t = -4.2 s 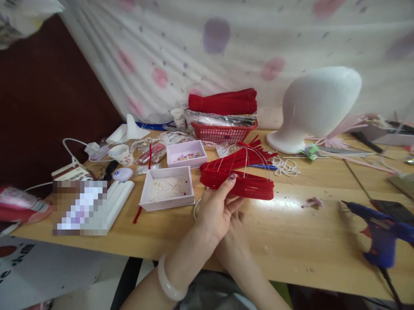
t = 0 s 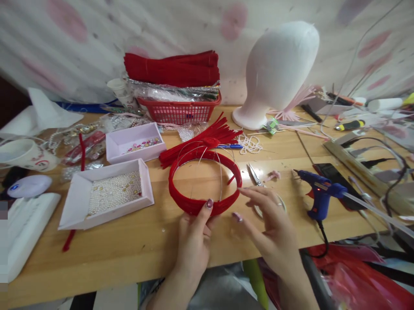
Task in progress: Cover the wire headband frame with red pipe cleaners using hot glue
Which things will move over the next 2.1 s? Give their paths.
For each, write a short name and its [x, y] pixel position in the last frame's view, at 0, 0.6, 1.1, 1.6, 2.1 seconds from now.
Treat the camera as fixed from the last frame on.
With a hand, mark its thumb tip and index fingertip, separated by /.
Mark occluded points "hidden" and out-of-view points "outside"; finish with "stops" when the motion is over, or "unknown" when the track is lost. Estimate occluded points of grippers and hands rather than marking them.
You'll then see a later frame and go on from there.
red-wrapped wire headband frame: [205, 180] [203, 182] [207, 175] [214, 171] [214, 179]
left hand: [214, 201]/[209, 195] [217, 208]/[215, 204] [225, 196]/[225, 193] [241, 195]/[239, 195] [187, 217]/[198, 211]
right hand: [238, 207]/[239, 193] [225, 212]/[219, 209] [231, 203]/[226, 194] [243, 201]/[241, 199] [236, 204]/[230, 206]

